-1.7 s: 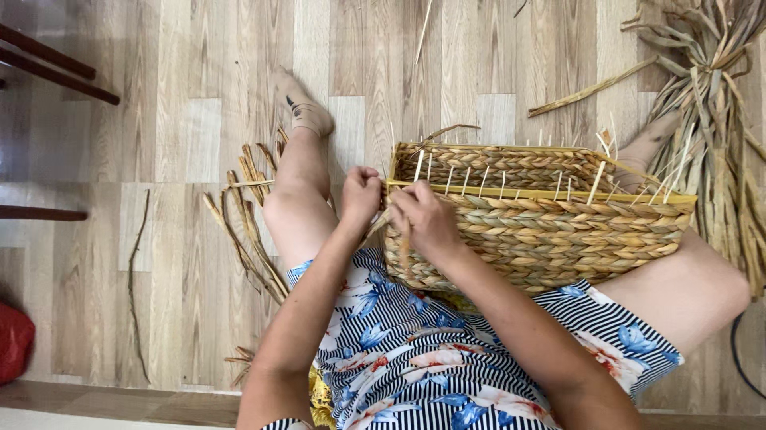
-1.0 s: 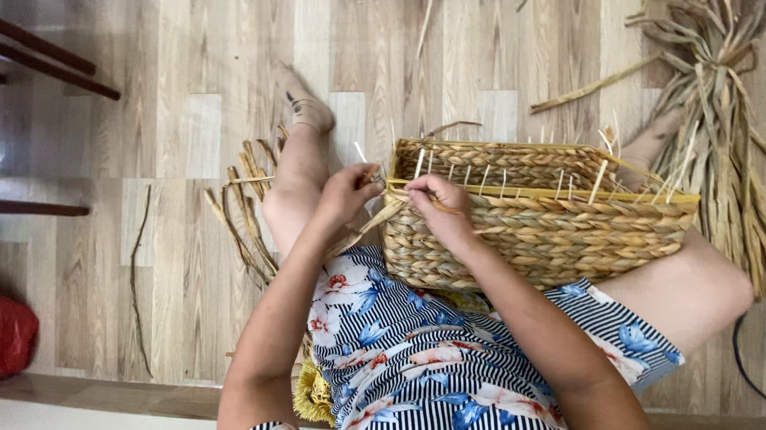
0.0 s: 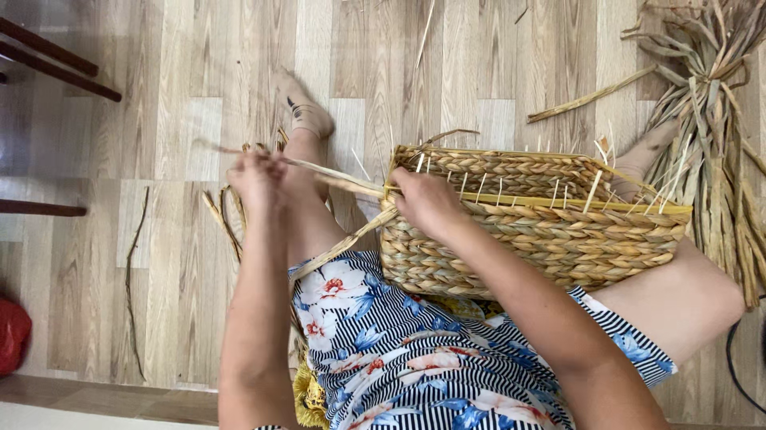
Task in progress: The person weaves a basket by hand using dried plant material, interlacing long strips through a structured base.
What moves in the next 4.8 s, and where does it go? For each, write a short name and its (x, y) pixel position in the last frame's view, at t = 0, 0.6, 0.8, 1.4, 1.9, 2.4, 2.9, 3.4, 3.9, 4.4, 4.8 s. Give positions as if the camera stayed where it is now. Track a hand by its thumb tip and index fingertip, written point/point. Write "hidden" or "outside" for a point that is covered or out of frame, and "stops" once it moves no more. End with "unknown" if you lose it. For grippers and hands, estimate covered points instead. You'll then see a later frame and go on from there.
woven rectangular basket: (534, 225) (534, 224) (534, 225) (541, 225) (520, 222) (408, 190) (423, 174) (465, 205) (477, 194) (475, 185) (477, 183)
long pale dried plant strip: (321, 171) (375, 198) (283, 230) (289, 235) (300, 252) (379, 156) (434, 132) (471, 160) (457, 208) (443, 202) (405, 172)
orange-tipped dried plant strip: (345, 245) (373, 225) (379, 226) (352, 244) (321, 264) (467, 309) (501, 306) (589, 317) (577, 346) (751, 372) (726, 373)
left hand: (259, 150)/(263, 152) (376, 203)/(362, 198) (375, 207)/(366, 196) (373, 194)/(366, 192) (372, 218)/(367, 205) (266, 161)/(263, 159) (319, 78)/(314, 77) (349, 167)/(345, 167) (343, 197)/(347, 195) (546, 298)/(551, 284) (567, 209)/(588, 170)
right hand: (398, 198)/(400, 189) (402, 182)/(396, 176) (396, 182)/(391, 178) (386, 182)/(384, 178) (402, 170)/(395, 173) (543, 163)/(550, 162) (553, 171)/(563, 165) (598, 170)/(608, 170) (598, 211)/(608, 210) (599, 201)/(606, 197) (604, 209)/(615, 205)

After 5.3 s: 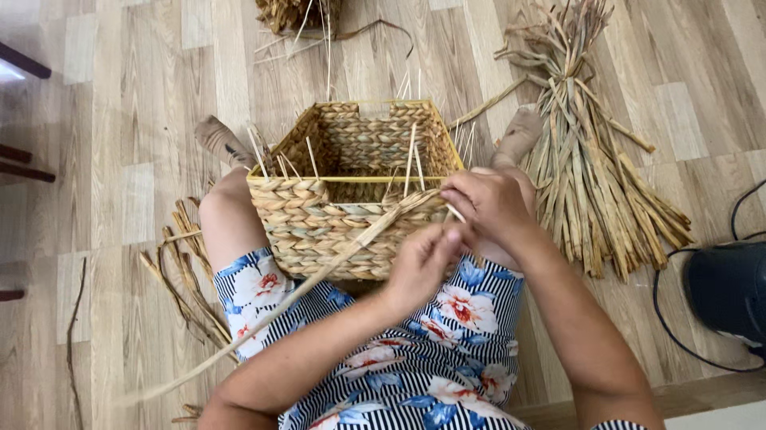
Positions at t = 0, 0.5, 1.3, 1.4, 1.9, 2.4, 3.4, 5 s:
long pale dried plant strip: (329, 265) (295, 261) (317, 259) (319, 258) (333, 257) (226, 336) (407, 229) (433, 265)
orange-tipped dried plant strip: (425, 256) (423, 252) (297, 208) (299, 211) (433, 95) (394, 140) (391, 215) (318, 213)
left hand: (455, 238)/(463, 231) (415, 208)/(413, 198) (402, 195)/(399, 187) (408, 194)/(399, 187) (419, 206)/(428, 179) (431, 194)/(425, 185) (365, 231)/(366, 226) (215, 294)/(217, 301)
right hand: (450, 190)/(453, 188) (454, 171)/(452, 168) (454, 175)/(457, 172) (446, 179)/(449, 173) (445, 184)/(453, 180) (449, 205)/(449, 197) (437, 180)/(435, 175) (549, 201)/(538, 200)

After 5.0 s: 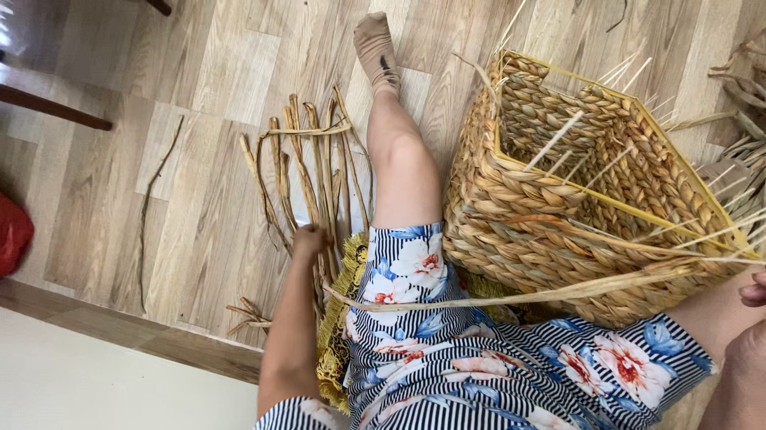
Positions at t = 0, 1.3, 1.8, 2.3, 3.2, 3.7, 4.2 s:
long pale dried plant strip: (563, 291) (576, 248) (431, 228) (430, 211) (366, 220) (479, 180) (430, 187)
orange-tipped dried plant strip: (592, 234) (592, 234) (592, 234) (567, 214) (517, 204) hidden hidden
thick tan dried plant strip: (309, 197) (500, 269) (490, 258) (478, 244) (427, 251) (500, 256) (456, 289)
left hand: (324, 217)/(322, 224) (630, 310)/(641, 295) (658, 280)/(668, 272) (660, 245)/(669, 234) (608, 215)/(606, 208) (654, 260)/(672, 246) (658, 265)/(653, 266)
right hand: outside/(749, 292) (647, 319)/(655, 309) (710, 261)/(716, 253) (688, 273)/(693, 269) (706, 241)/(707, 240) (682, 236)/(695, 235) (661, 238)/(666, 235)

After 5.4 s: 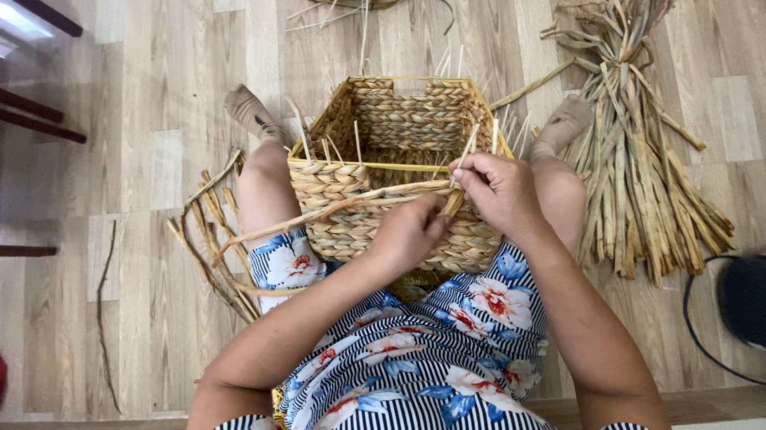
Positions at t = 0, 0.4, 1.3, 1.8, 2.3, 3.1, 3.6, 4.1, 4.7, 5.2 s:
woven rectangular basket: (400, 176) (401, 174) (403, 174) (401, 169) (409, 170) (420, 168) (424, 168) (424, 166) (420, 164) (410, 172)
long pale dried plant strip: (341, 205) (302, 219) (344, 201) (349, 221) (360, 226) (375, 149) (377, 208) stops
thick tan dried plant strip: (275, 291) (284, 283) (303, 265) (286, 264) (304, 201) (306, 169) (378, 166) (574, 266) (347, 153) (332, 142)
left hand: (449, 221)/(446, 215) (410, 186)/(414, 175) (412, 232)/(407, 230) (424, 166)/(418, 152) (456, 194)/(451, 178) (442, 166)/(435, 172) (411, 152)/(405, 140) (412, 145)/(414, 145) (254, 57)/(242, 65) (433, 178)/(451, 143)
right hand: (456, 173)/(453, 167) (459, 170)/(464, 167) (439, 183)/(453, 185) (454, 187)/(457, 179) (462, 204)/(473, 177) (440, 200)/(452, 183) (457, 202)/(472, 199) (487, 207)/(481, 211) (500, 199)/(521, 172) (453, 188)/(503, 147)

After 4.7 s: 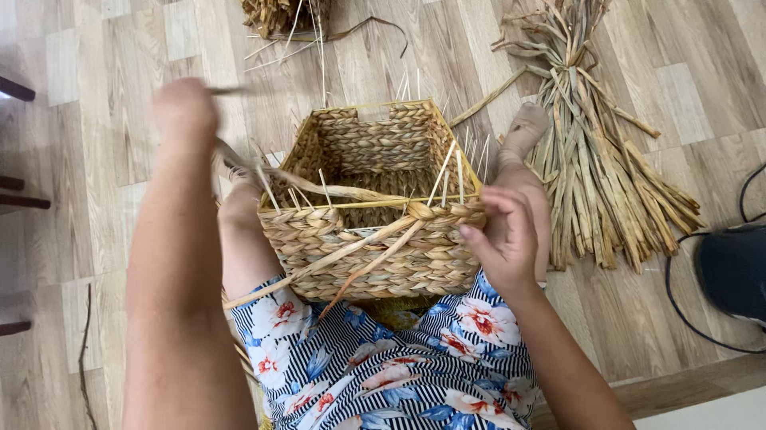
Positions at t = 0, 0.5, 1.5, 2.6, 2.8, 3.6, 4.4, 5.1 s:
woven rectangular basket: (377, 203) (372, 208) (376, 207) (374, 205) (374, 205) (379, 205) (391, 193) (399, 191)
long pale dried plant strip: (329, 259) (329, 259) (329, 259) (329, 259) (382, 234) (251, 213) hidden hidden
orange-tipped dried plant strip: (371, 264) (371, 264) (371, 264) (371, 264) (402, 235) (297, 228) (368, 181) (413, 152)
thick tan dried plant strip: (317, 188) (285, 190) (271, 194) (484, 238) (546, 236) (463, 225) (536, 229) (558, 221)
left hand: (211, 109)/(200, 118) (398, 209)/(411, 172) (409, 184)/(394, 201) outside (407, 302)/(403, 286) (381, 220)/(387, 206) (396, 207)/(397, 181) (386, 107)/(378, 92)
right hand: (462, 226)/(478, 197) (419, 216)/(460, 171) (391, 234)/(396, 219) (500, 221)/(480, 224) (641, 221)/(572, 220) (472, 251)/(492, 208) (422, 212)/(453, 187) (420, 212)/(451, 190)

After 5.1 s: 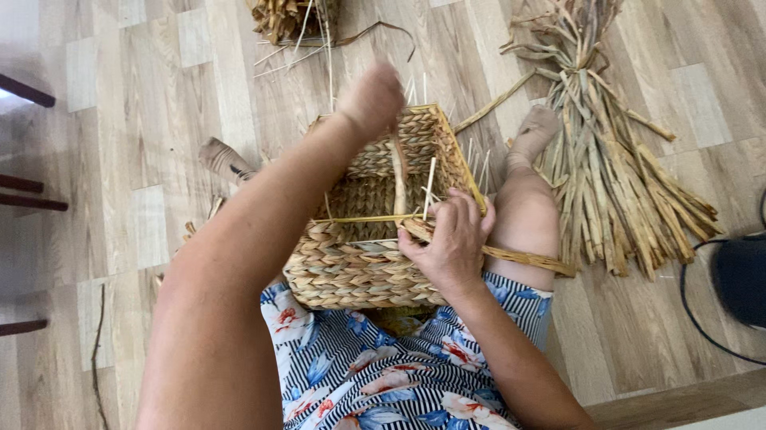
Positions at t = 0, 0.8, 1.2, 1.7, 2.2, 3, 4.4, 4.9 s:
orange-tipped dried plant strip: (399, 167) (488, 148) (484, 148) (475, 157) (474, 154) hidden (438, 227) hidden
thick tan dried plant strip: (527, 258) (524, 290) (518, 305) (522, 308) (457, 304) (457, 304) (408, 244) (438, 250)
left hand: (372, 120)/(362, 106) (435, 195)/(428, 201) (445, 204)/(443, 209) (455, 188)/(443, 200) (443, 161)/(450, 185) (404, 210)/(415, 199) (408, 202)/(411, 198) (409, 198)/(410, 198)
right hand: (403, 231)/(433, 209) (423, 283)/(422, 264) (420, 253)/(421, 250) (412, 251)/(417, 253) (438, 224)/(438, 204) (429, 208)/(434, 205) (443, 268)/(434, 260) (501, 280)/(487, 258)

